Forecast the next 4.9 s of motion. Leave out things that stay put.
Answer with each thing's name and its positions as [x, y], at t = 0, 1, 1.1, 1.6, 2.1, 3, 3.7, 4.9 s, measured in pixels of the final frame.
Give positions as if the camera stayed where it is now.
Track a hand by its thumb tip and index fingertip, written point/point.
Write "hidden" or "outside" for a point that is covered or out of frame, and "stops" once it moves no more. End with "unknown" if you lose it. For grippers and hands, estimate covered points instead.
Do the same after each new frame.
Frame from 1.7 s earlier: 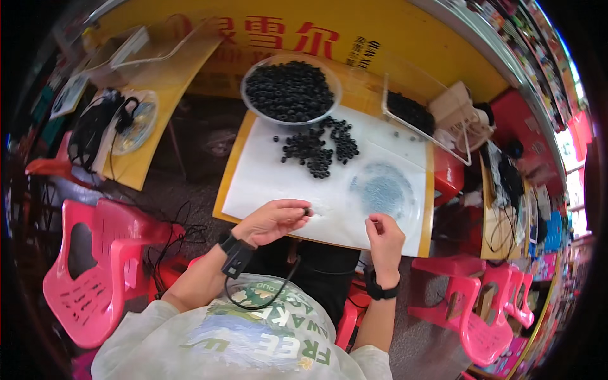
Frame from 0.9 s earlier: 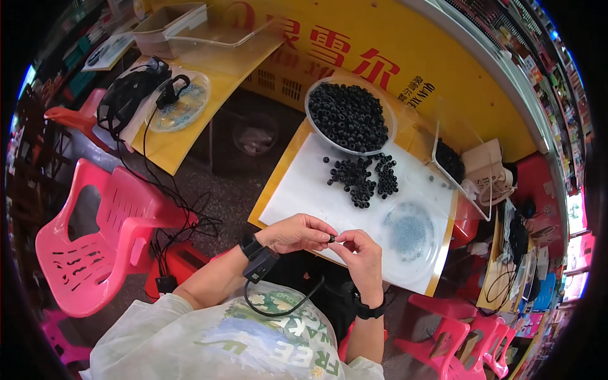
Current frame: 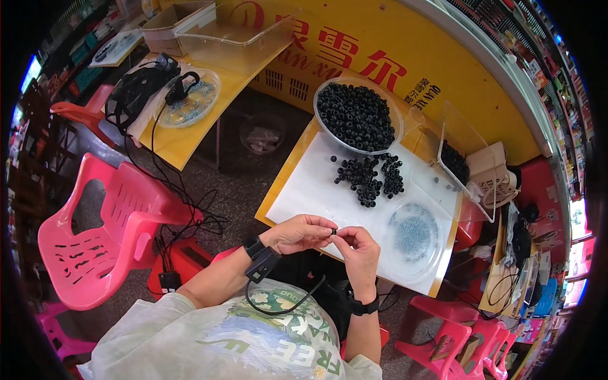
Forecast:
black bead: [333, 231] [333, 222] [329, 219] [333, 220] [332, 220] [320, 215] [341, 217] [342, 241]
black bead: hidden hidden hidden hidden hidden hidden [369, 219] [344, 242]
left hand: [327, 230]/[335, 227] [324, 220]/[333, 216] [323, 219]/[331, 215] [325, 218]/[333, 213] [323, 219]/[331, 214] [314, 213]/[320, 209] [335, 214]/[341, 212] [341, 236]/[347, 230]
right hand: [335, 237]/[340, 234] [368, 199]/[372, 195] [367, 199]/[372, 194] [344, 221]/[343, 214] [334, 230]/[337, 222] [371, 200]/[375, 197] [372, 224]/[372, 213] [341, 250]/[348, 236]

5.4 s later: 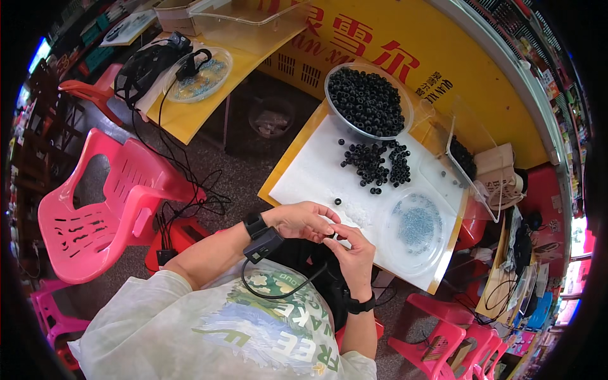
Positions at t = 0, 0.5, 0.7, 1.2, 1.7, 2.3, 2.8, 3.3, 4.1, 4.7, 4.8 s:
black bead: [332, 235] [337, 222] [340, 220] [336, 222] [331, 239] hidden hidden hidden hidden hidden hidden
black bead: [337, 201] [337, 201] [337, 201] [337, 201] [337, 201] [338, 199] [335, 204] [358, 219] [343, 201] stops
black bead: [333, 236] [338, 225] [340, 222] [337, 225] hidden hidden hidden hidden hidden hidden hidden
left hand: [331, 231]/[338, 223] [332, 219]/[339, 215] [333, 217]/[337, 213] [332, 220]/[336, 217] [328, 233]/[335, 230] [337, 204]/[341, 196] [335, 210]/[338, 206] [350, 217]/[357, 214] [335, 201]/[341, 197] stops
right hand: [328, 241]/[334, 227] [337, 231]/[344, 224] [337, 228]/[343, 225] [335, 232]/[342, 229] [329, 244]/[332, 229] [431, 206]/[435, 199] [390, 229]/[390, 224] [376, 226]/[380, 222] [374, 199]/[377, 192] stops

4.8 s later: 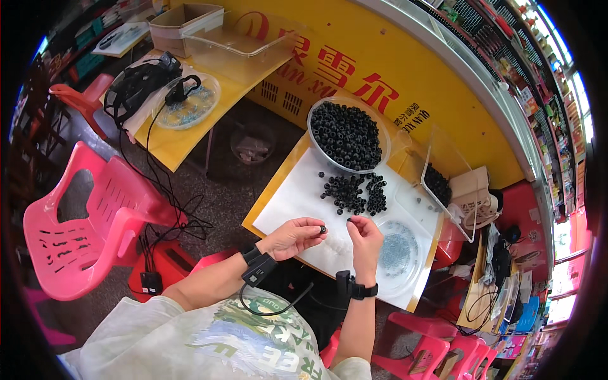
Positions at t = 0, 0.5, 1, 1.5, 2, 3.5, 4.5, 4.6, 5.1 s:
black bead: [323, 229] [333, 236] [333, 238] [332, 240] [327, 254] hidden hidden hidden hidden
black bead: [350, 219] [345, 241] [336, 242] [333, 242] [327, 255] hidden hidden hidden hidden
black bead: hidden [351, 220] [351, 220] [351, 220] [351, 220] [326, 239] [343, 250] [346, 251] [336, 246]
left hand: [316, 228]/[321, 224] [326, 234]/[331, 230] [327, 236]/[332, 232] [326, 239]/[332, 234] [324, 252]/[334, 236] [319, 234]/[322, 232] [335, 247]/[340, 244] [338, 248]/[343, 245] [330, 245]/[334, 241]
right hand: [351, 224]/[352, 218] [344, 244]/[347, 236] [338, 247]/[341, 241] [332, 248]/[334, 244] [323, 259]/[326, 246] [348, 254]/[353, 245] [372, 261]/[374, 256] [361, 259]/[364, 253] [339, 253]/[343, 246]

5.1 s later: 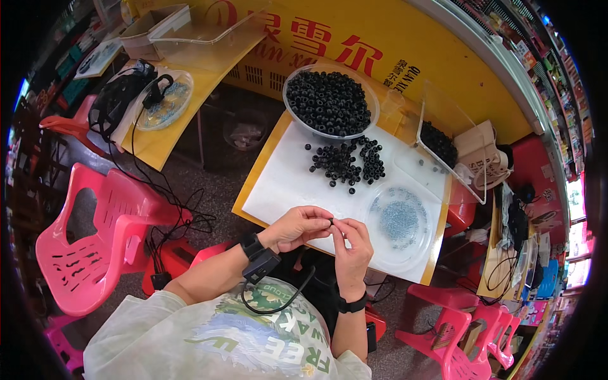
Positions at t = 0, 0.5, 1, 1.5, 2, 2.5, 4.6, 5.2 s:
black bead: [332, 221] [314, 210] [318, 206] [322, 206] [321, 210] [319, 221] [314, 231] hidden
black bead: hidden hidden [341, 198] [331, 210] [324, 213] [322, 223] [317, 233] hidden
left hand: [325, 221]/[330, 216] [309, 209]/[313, 205] [312, 206]/[317, 200] [316, 208]/[320, 200] [316, 211]/[322, 204] [314, 220]/[321, 210] [312, 228]/[322, 220] [300, 200]/[323, 209]
right hand: [335, 229]/[338, 221] [346, 184]/[351, 181] [342, 203]/[344, 196] [334, 214]/[335, 207] [327, 218]/[329, 212] [320, 229]/[321, 212] [315, 238]/[319, 224] [387, 184]/[387, 172]

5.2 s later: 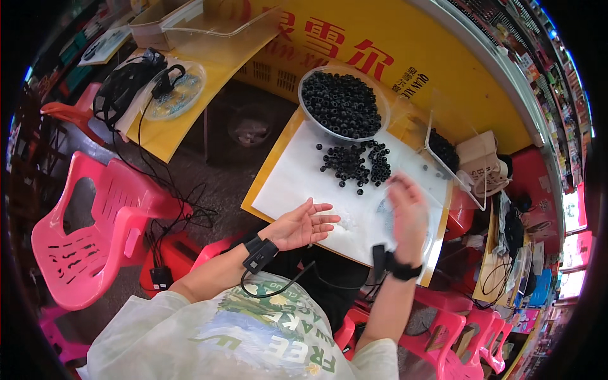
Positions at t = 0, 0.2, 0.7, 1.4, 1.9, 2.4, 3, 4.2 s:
black bead: hidden hidden [337, 187] [325, 210] [330, 215] [342, 224] [325, 208] [333, 210]
left hand: [310, 199]/[331, 209] [312, 200]/[331, 207] [311, 197]/[320, 196] [320, 208]/[325, 203] [325, 214]/[330, 209] [337, 223]/[342, 218] [318, 208]/[323, 202] [326, 210]/[331, 204]
right hand: [397, 187]/[397, 176] [422, 167]/[423, 157] [338, 191]/[341, 185] [386, 238]/[388, 233] [390, 240]/[392, 237] [349, 230]/[353, 224] [358, 191]/[360, 185] [358, 214]/[356, 206]

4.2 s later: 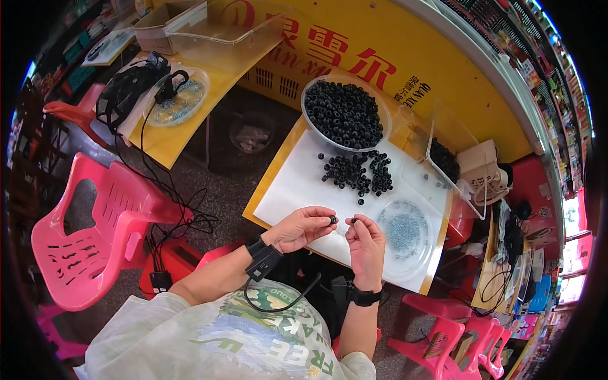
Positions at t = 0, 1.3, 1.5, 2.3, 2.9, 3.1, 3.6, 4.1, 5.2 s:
black bead: [333, 219] [334, 225] [332, 225] [328, 240] hidden hidden hidden hidden hidden
black bead: [353, 220] [335, 228] [333, 228] [329, 242] hidden hidden hidden hidden hidden
black bead: hidden hidden hidden hidden hidden [357, 186] [329, 219] stops
left hand: [326, 219]/[332, 213] [327, 226]/[332, 218] [327, 227]/[332, 219] [324, 239]/[333, 228] [320, 213]/[334, 216] [320, 214]/[333, 216] [323, 218]/[328, 213] stops
right hand: [358, 223]/[356, 215] [336, 233]/[340, 228] [334, 234]/[338, 229] [326, 247]/[327, 234] [367, 186]/[369, 178] [355, 190]/[357, 183] [334, 226]/[335, 218] [397, 249]/[398, 238] [385, 256]/[388, 254]

